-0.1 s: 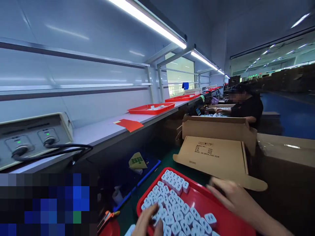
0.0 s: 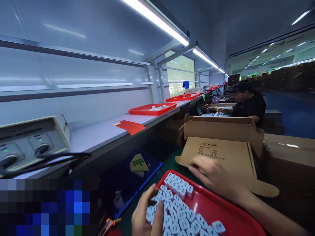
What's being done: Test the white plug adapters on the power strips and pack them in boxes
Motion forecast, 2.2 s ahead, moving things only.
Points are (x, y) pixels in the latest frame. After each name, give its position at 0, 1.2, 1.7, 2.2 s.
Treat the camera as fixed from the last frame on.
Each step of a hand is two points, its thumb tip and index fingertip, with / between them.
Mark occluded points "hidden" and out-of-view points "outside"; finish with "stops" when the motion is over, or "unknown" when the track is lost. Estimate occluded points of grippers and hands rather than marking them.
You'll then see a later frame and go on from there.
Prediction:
red paper card: (130, 127) (125, 117) (125, 113) (149, 110)
pink cloth: hidden (155, 108) (171, 125) (164, 113)
right hand: (193, 171)/(193, 173) (161, 107)/(161, 106) (167, 115)/(168, 115) (161, 104)/(161, 105)

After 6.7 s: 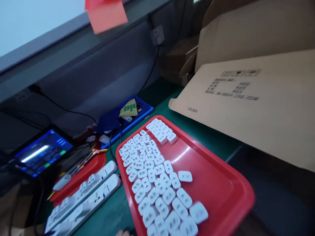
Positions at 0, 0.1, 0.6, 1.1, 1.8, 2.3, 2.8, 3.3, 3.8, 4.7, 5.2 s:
red tray of white adapters: (177, 180) (177, 180) (159, 175) (159, 175) (145, 192) stops
black test cable: hidden hidden (27, 219) (27, 219) (27, 219) (27, 219) (27, 219) (34, 219) (19, 224) (61, 193) (61, 197)
black test cable: hidden hidden (51, 204) (51, 204) (51, 204) (51, 204) (51, 204) (51, 204) (55, 197) (80, 181) (77, 189)
white plug adapter: hidden hidden hidden hidden (150, 231) outside (97, 196) (93, 202) (93, 203) stops

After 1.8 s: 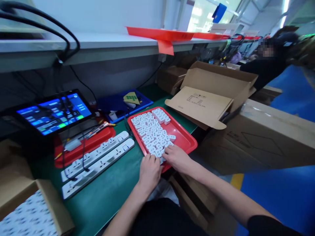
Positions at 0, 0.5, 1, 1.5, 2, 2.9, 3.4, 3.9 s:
black test cable: (64, 161) (64, 161) (64, 161) (66, 161) (58, 160) (94, 142) (96, 144) (96, 144)
black test cable: (84, 151) (84, 151) (84, 151) (84, 151) (89, 144) (109, 136) (111, 139) (111, 139)
white plug adapter: hidden (75, 186) (75, 186) (75, 186) hidden hidden (85, 178) (73, 189)
white plug adapter: hidden (88, 177) (88, 177) (88, 177) (88, 177) hidden hidden (75, 176)
white plug adapter: (163, 157) (153, 147) (120, 149) (117, 153) stops
left hand: (162, 165)/(160, 164) (119, 194)/(118, 184) (63, 193)/(58, 185) (72, 185)/(75, 185) (68, 184)/(72, 183) (105, 158)/(107, 160) (85, 181)/(83, 171) (74, 191)/(76, 184)
right hand: (166, 158)/(166, 158) (154, 147)/(153, 142) (120, 153)/(114, 150) (114, 159)/(109, 155) (84, 171)/(86, 168) (116, 152)/(117, 153) (105, 164)/(110, 161) (82, 176)/(76, 174)

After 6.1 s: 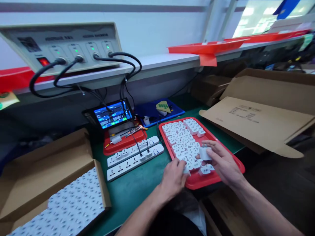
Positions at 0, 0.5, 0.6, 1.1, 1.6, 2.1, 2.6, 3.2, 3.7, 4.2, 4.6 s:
black test cable: (136, 142) (136, 142) (136, 142) (136, 142) (136, 142) (136, 142) (135, 140) (112, 148) (115, 151) stops
black test cable: (146, 138) (146, 138) (146, 138) (146, 138) (146, 138) (147, 140) (147, 136) (127, 146) (125, 148) (126, 145) (126, 145)
white plug adapter: (142, 157) (142, 157) (142, 157) (142, 157) (142, 157) (142, 157) (142, 157) hidden hidden (140, 157) (140, 151)
white plug adapter: (186, 169) (119, 181) (110, 182) (109, 172) (116, 169) stops
white plug adapter: (205, 153) (132, 163) (128, 164) (124, 166) (127, 167) stops
left hand: (186, 174)/(186, 167) (117, 182)/(123, 183) (111, 183)/(115, 180) (111, 173)/(110, 166) (116, 170)/(117, 162) (116, 173)/(119, 167) (141, 156)/(142, 157) (114, 167)/(116, 170) (115, 168)/(117, 171) (135, 164)/(138, 158) (139, 154)/(142, 150)
right hand: (207, 149)/(202, 143) (135, 168)/(130, 163) (132, 167)/(128, 164) (127, 168)/(123, 164) (150, 153)/(148, 150) (150, 153)/(149, 152) (148, 150)/(149, 151) (126, 163)/(127, 163) (125, 165)/(127, 165) (151, 156)/(147, 154) (148, 151)/(144, 148)

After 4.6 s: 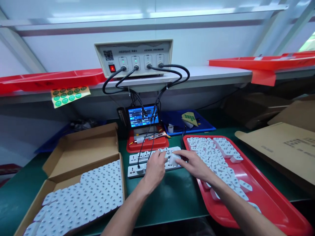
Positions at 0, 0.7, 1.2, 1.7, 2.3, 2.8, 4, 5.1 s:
black test cable: (141, 149) (141, 149) (141, 149) (141, 149) (141, 149) (141, 149) (141, 149) (156, 144)
black test cable: (152, 146) (152, 146) (152, 146) (152, 146) (152, 146) (152, 146) (152, 146) (174, 145)
white plug adapter: (175, 159) (121, 179) hidden hidden hidden hidden hidden hidden
white plug adapter: (165, 156) (117, 177) hidden hidden hidden hidden hidden hidden
white plug adapter: hidden hidden hidden hidden (220, 187) (180, 191) (163, 161) (165, 163)
white plug adapter: hidden hidden hidden hidden (265, 196) (188, 164) (171, 160) (172, 162)
left hand: (165, 159)/(168, 155) (115, 179)/(110, 168) unknown
right hand: (176, 159)/(172, 154) (123, 178)/(123, 174) (192, 170)/(191, 169) unknown

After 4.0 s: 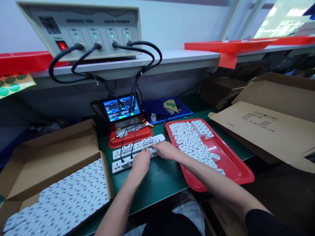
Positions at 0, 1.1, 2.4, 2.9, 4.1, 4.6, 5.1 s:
black test cable: (122, 143) (138, 137) (144, 136) stops
black test cable: (134, 140) (156, 134) stops
white plug adapter: (124, 164) hidden (126, 163) (106, 171) hidden hidden hidden
white plug adapter: (132, 161) hidden (133, 159) (114, 169) hidden hidden hidden
white plug adapter: hidden hidden hidden hidden hidden (204, 163) (152, 163)
white plug adapter: hidden hidden hidden hidden (221, 168) (238, 165) (182, 158)
left hand: (145, 158)/(148, 153) (144, 151)/(145, 155) (123, 166)/(127, 161) (104, 167)/(106, 159) (164, 171)/(166, 162) (204, 170)/(208, 170) (150, 157)/(152, 151)
right hand: (158, 153)/(154, 150) (156, 148)/(157, 149) (136, 161)/(132, 160) (110, 168)/(109, 163) (224, 173)/(220, 166) (242, 165)/(235, 158) (180, 160)/(176, 147)

